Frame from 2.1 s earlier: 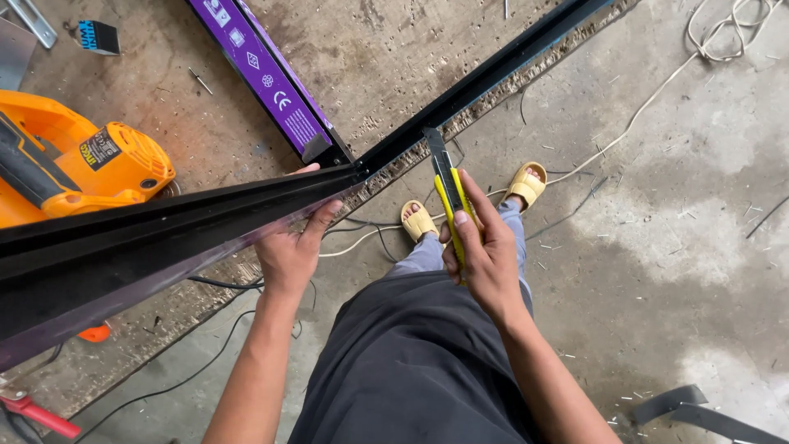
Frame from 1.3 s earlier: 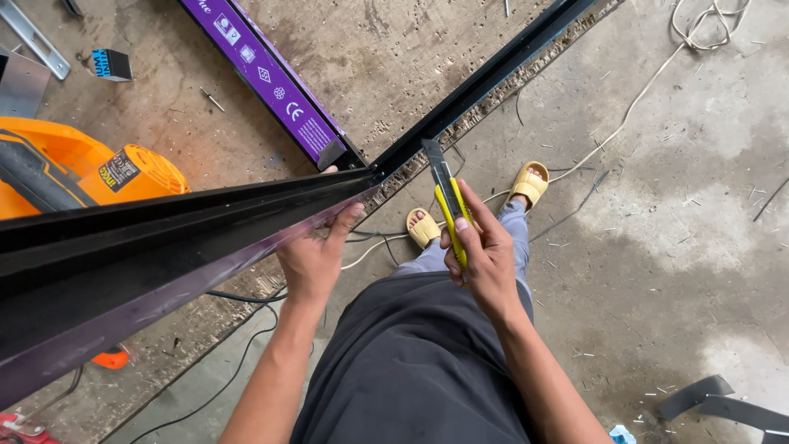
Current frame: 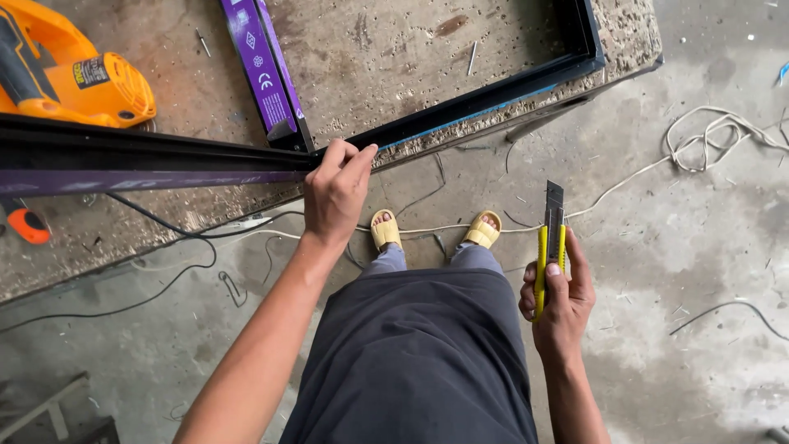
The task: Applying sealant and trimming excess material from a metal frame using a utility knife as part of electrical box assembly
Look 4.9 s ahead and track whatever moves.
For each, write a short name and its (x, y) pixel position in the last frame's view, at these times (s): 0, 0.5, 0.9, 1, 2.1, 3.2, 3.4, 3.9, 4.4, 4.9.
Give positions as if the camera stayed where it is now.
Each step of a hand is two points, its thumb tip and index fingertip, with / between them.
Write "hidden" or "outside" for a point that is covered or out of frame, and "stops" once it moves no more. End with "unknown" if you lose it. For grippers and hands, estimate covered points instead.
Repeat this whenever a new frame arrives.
yellow utility knife: (551, 249) (545, 255) (528, 265) (522, 266) (769, 338) outside outside outside outside outside
left hand: (369, 154)/(376, 152) (369, 152)/(371, 153) (347, 205)/(349, 205) (338, 214)/(340, 212) (297, 334)/(288, 339) (620, 73)/(566, 129) (629, 35)/(574, 124) outside/(697, 81) (654, 33)/(668, 74) (648, 37)/(646, 60)
right hand: (552, 265)/(569, 230) (548, 273)/(563, 236) (528, 283)/(543, 247) (522, 284)/(535, 248) (757, 352)/(784, 335) outside outside outside outside outside

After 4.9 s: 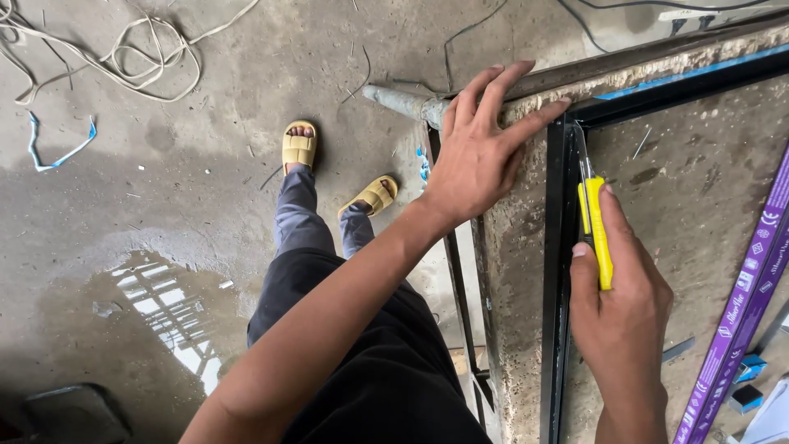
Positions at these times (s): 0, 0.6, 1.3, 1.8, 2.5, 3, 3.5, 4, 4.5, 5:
yellow utility knife: (594, 212) (597, 213) (599, 237) (591, 281) (585, 353) (582, 399) (580, 431) outside outside outside
left hand: (532, 132)/(564, 104) (537, 136)/(567, 104) (538, 133)/(571, 102) (517, 135)/(533, 129) (278, 321)/(264, 301) (253, 396)/(241, 381) (290, 411)/(280, 396) (300, 424)/(289, 408) (316, 434)/(306, 418) (328, 437)/(317, 421)
right hand: (589, 247)/(608, 191) (594, 246)/(611, 187) (595, 272)/(612, 219) (588, 313)/(599, 267) (582, 379)/(594, 340) (578, 420)/(591, 387) outside/(587, 422) outside outside outside

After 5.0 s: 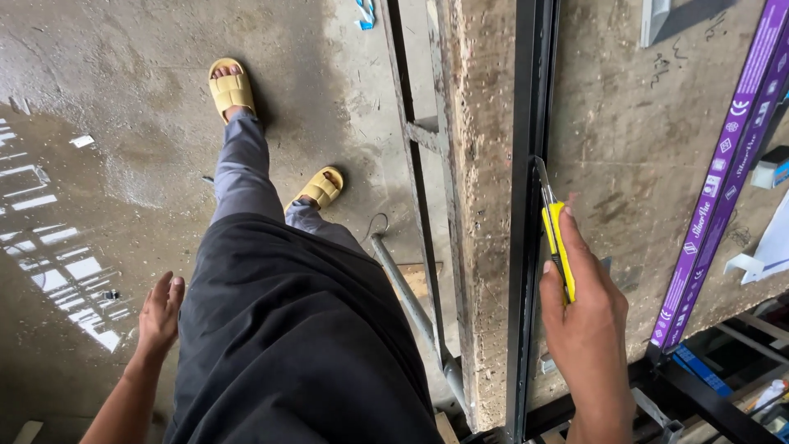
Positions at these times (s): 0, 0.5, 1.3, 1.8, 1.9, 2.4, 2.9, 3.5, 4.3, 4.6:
yellow utility knife: (556, 232) (551, 287) (539, 385) (532, 434) (533, 441) outside outside outside outside outside
left hand: (178, 280)/(171, 273) (209, 333)/(202, 321) (218, 407)/(211, 397) (225, 443)/(215, 430) outside/(216, 432) outside/(243, 431) outside outside/(291, 429) outside outside
right hand: (551, 269)/(565, 212) (549, 318)/(559, 271) (538, 410)/(546, 375) outside/(539, 425) outside/(539, 433) outside outside outside outside/(464, 437) outside/(470, 429)

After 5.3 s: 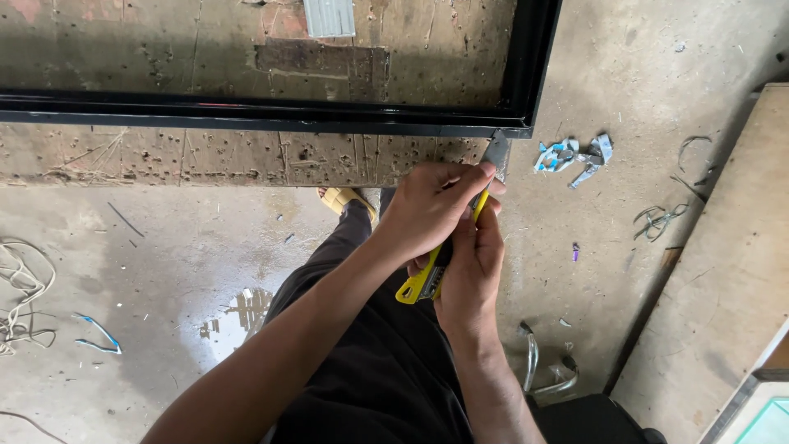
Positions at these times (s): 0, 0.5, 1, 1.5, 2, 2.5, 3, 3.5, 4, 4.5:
yellow utility knife: (456, 227) (448, 223) (428, 224) (400, 223) (413, 224) (405, 225) (377, 225) (355, 222) (325, 226) (294, 229)
left hand: (502, 166)/(504, 177) (486, 169)/(489, 177) (464, 169)/(471, 179) (430, 168)/(440, 176) (447, 172)/(457, 185) (438, 169)/(451, 176) (406, 164)/(423, 173) (379, 168)/(396, 175) (343, 170)/(364, 183) (307, 170)/(323, 207)
right hand: (467, 207)/(445, 206) (457, 208)/(437, 207) (436, 209)/(417, 206) (405, 210)/(385, 210) (431, 209)/(407, 199) (419, 211)/(397, 205) (387, 208)/(369, 207) (363, 210)/(347, 212) (333, 212)/(316, 217) (300, 213)/(284, 216)

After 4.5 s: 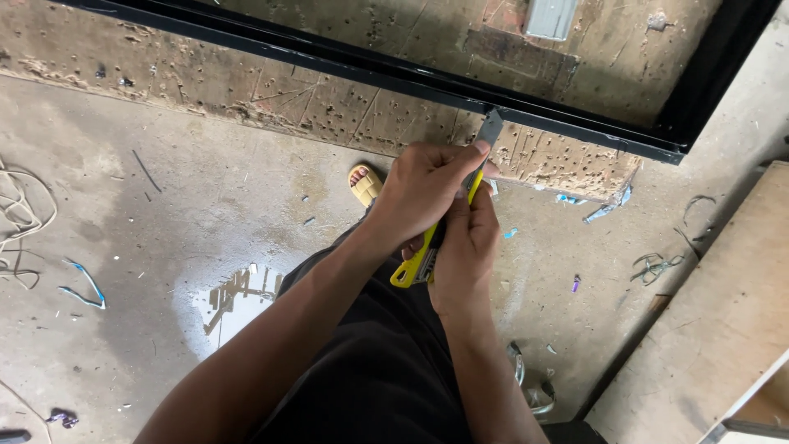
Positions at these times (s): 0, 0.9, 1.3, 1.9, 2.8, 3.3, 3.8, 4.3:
yellow utility knife: (450, 203) (338, 216) (372, 240) (496, 263) (385, 223) (377, 207) (379, 202) (332, 231)
left hand: (487, 150)/(480, 188) (323, 177)/(369, 181) (271, 232)/(273, 211) (371, 120)/(379, 120) (45, 225)/(35, 198) (429, 164)/(447, 184) (434, 148)/(447, 194) (388, 177)/(391, 228)
right hand: (462, 189)/(441, 190) (335, 226)/(327, 211) (369, 253)/(379, 243) (486, 260)/(478, 267) (396, 215)/(389, 200) (396, 197)/(367, 192) (401, 201)/(371, 198) (623, 173)/(632, 177)

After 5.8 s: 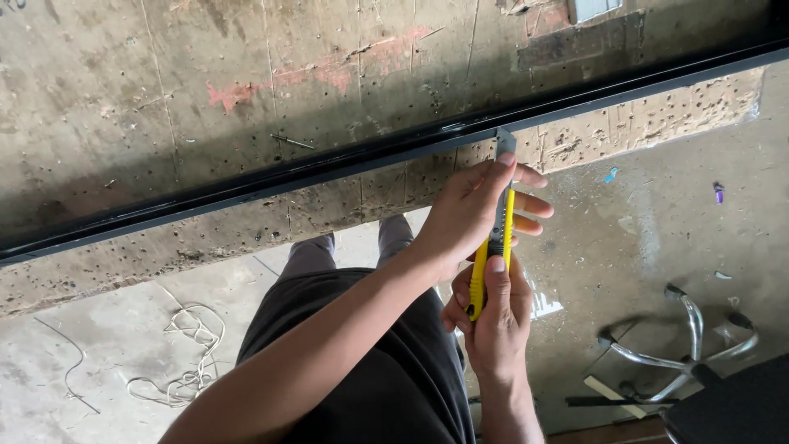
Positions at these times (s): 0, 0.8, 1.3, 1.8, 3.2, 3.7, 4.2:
yellow utility knife: (497, 228) (480, 232) (451, 243) (402, 253) (193, 304) (127, 322) (107, 323)
left hand: (511, 154)/(544, 186) (486, 157)/(522, 189) (452, 168)/(493, 200) (396, 181)/(442, 211) (179, 241)/(236, 261) (108, 261)/(170, 278) (101, 258)/(152, 274)
right hand: (499, 257)/(472, 260) (485, 261)/(457, 269) (454, 271)/(431, 278) (404, 281)/(387, 287) (186, 332)/(191, 335) (117, 348)/(125, 352) (81, 349)/(97, 343)

